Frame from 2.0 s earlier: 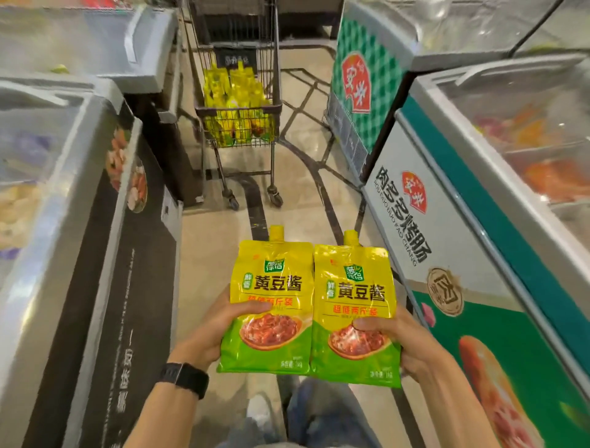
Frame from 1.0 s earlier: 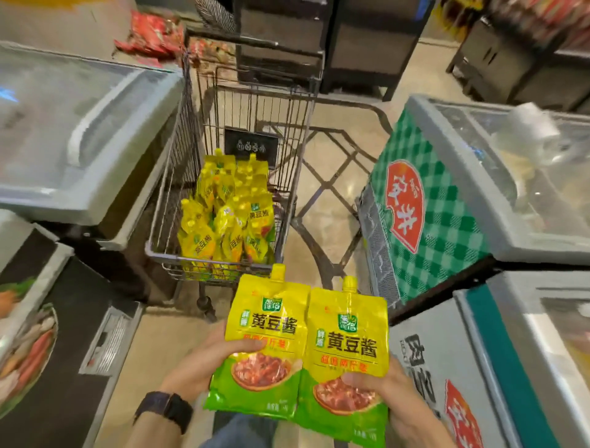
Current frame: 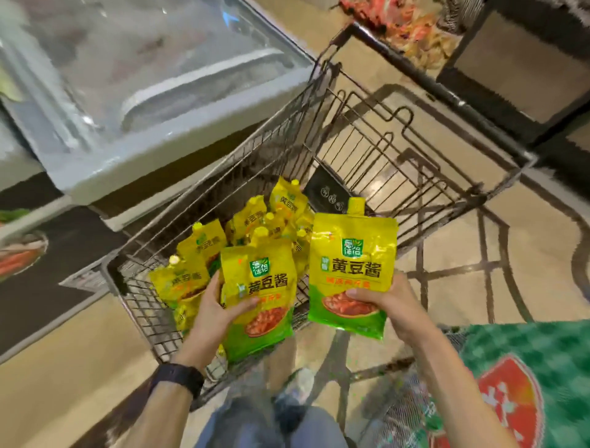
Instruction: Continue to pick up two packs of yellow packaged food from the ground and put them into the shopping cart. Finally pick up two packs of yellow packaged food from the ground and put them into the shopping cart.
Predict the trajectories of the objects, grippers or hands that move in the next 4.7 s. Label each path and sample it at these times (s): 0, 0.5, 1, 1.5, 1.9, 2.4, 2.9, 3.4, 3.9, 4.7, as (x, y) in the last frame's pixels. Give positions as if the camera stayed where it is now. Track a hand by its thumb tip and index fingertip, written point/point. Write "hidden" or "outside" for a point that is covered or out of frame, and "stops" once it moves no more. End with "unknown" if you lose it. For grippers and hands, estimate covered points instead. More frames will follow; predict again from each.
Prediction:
yellow soybean paste pouch: (259, 297) (259, 256) (287, 263) (278, 269) (282, 260) (283, 278) (390, 430) (390, 430) hidden hidden
yellow soybean paste pouch: (351, 272) (326, 247) (320, 260) (327, 272) (325, 269) (329, 268) (340, 274) hidden hidden hidden
left hand: (262, 303)/(241, 267) (278, 325)/(268, 295) (283, 316)/(284, 306) (273, 332)/(279, 307) (270, 329)/(285, 311) (264, 327)/(261, 328) (257, 326)/(237, 312) (147, 432)/outside unknown
right hand: (347, 298)/(351, 275) (329, 268)/(329, 250) (336, 268)/(328, 255) (345, 271)/(334, 266) (344, 258)/(332, 263) (341, 261)/(332, 259) (331, 263)/(313, 246) (192, 330)/(126, 306) outside unknown

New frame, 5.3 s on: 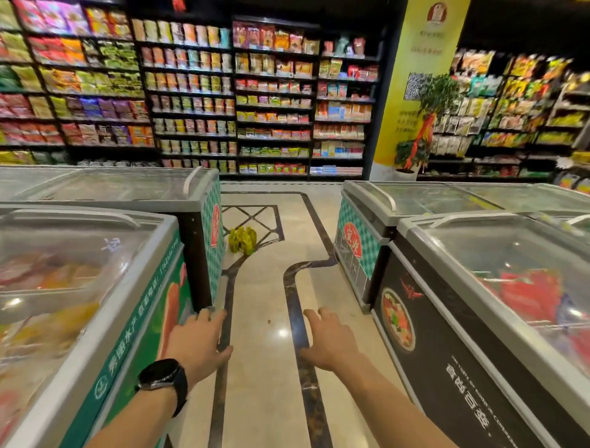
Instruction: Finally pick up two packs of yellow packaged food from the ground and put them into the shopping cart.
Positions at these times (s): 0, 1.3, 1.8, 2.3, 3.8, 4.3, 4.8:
left hand: (238, 341)/(228, 306) (240, 190)/(235, 183) (246, 179)/(242, 176) (246, 181)/(240, 179) (243, 242)/(240, 238) (249, 243)/(247, 240) (256, 245)/(253, 243)
right hand: (299, 348)/(306, 311) (263, 194)/(267, 186) (268, 182)/(273, 178) (266, 181)/(267, 179) (257, 233)/(253, 231) (260, 236)/(256, 233) (262, 237)/(258, 234)

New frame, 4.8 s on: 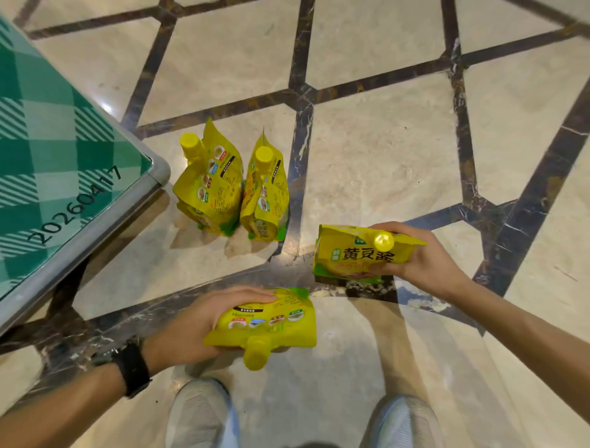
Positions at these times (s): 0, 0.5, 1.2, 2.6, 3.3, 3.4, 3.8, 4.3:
yellow soybean paste pouch: (267, 321) (279, 276) (275, 270) hidden hidden hidden hidden hidden
yellow soybean paste pouch: (360, 253) (371, 277) outside hidden hidden hidden hidden hidden
left hand: (262, 338)/(275, 291) (283, 293)/(269, 256) unknown
right hand: (369, 272)/(367, 234) (370, 289)/(370, 256) unknown

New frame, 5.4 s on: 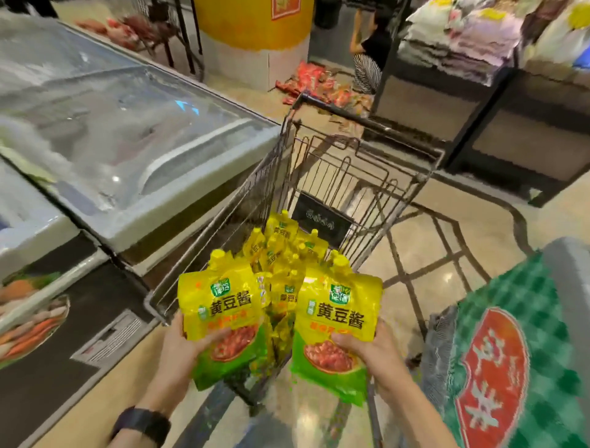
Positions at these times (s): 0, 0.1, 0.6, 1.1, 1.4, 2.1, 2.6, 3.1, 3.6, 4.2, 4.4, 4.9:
yellow soybean paste pouch: (224, 319) (232, 285) (247, 257) (251, 252) (238, 264) hidden hidden hidden hidden hidden hidden hidden
yellow soybean paste pouch: (336, 328) (330, 284) (292, 263) (296, 266) (300, 266) hidden hidden hidden hidden hidden hidden hidden
left hand: (235, 328)/(211, 304) (239, 297)/(219, 274) (247, 278)/(232, 267) (259, 275)/(231, 259) (227, 279)/(192, 263) unknown
right hand: (329, 345)/(338, 317) (324, 298)/(332, 282) (293, 267)/(300, 264) (296, 260)/(303, 241) (241, 265)/(220, 230) unknown

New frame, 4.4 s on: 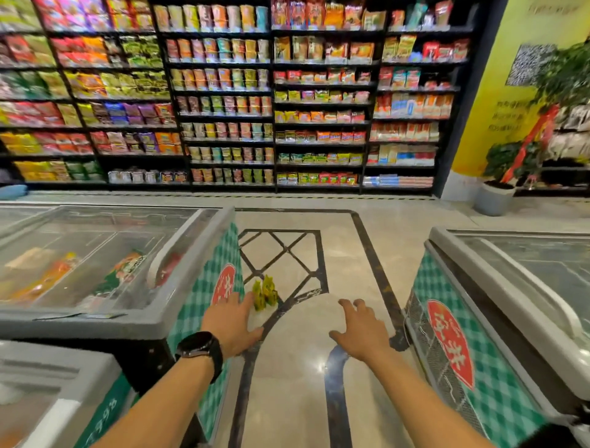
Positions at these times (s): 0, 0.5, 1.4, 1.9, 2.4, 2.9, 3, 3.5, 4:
yellow soybean paste pouch: (258, 295) (258, 295) (258, 295) (261, 294) (265, 299) (276, 281) (280, 270) (303, 218) (319, 196)
yellow soybean paste pouch: (270, 291) (270, 291) (270, 291) (270, 289) (280, 290) (299, 271) (304, 264) (324, 222) (336, 203)
left hand: (266, 324)/(254, 290) (279, 252)/(268, 237) (264, 270)/(264, 266) (260, 290)/(262, 288) (265, 298)/(265, 291) (278, 274)/(276, 275) (283, 261)/(279, 266) (305, 208)/(305, 215) (318, 186)/(326, 192)
right hand: (328, 329)/(340, 298) (327, 250)/(334, 237) (288, 272)/(296, 268) (266, 290)/(271, 288) (280, 291)/(280, 285) (300, 271)/(298, 267) (304, 261)/(301, 261) (323, 216)/(324, 220) (331, 193)/(341, 203)

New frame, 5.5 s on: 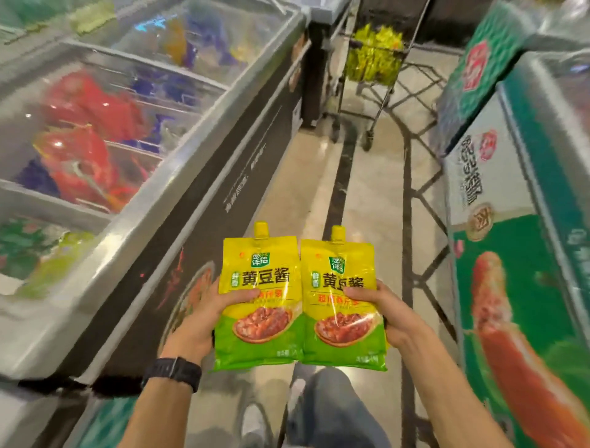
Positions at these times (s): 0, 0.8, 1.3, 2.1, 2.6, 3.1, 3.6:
yellow soybean paste pouch: (260, 301) (350, 112) (388, 60) (412, 23) (393, 15) (380, 31) (375, 38)
yellow soybean paste pouch: (342, 303) (393, 119) (421, 72) (441, 22) outside (389, 7) (378, 26)
left hand: (263, 299)/(259, 271) (356, 102)/(350, 109) (393, 51)/(389, 61) (419, 12)/(405, 27) (395, 11)/(380, 10) (382, 31)/(373, 31) (378, 37)/(368, 39)
right hand: (339, 299)/(331, 279) (397, 107)/(387, 120) (425, 62)/(417, 76) (442, 14)/(438, 24) outside (389, 8)/(388, 4) (382, 27)/(378, 17)

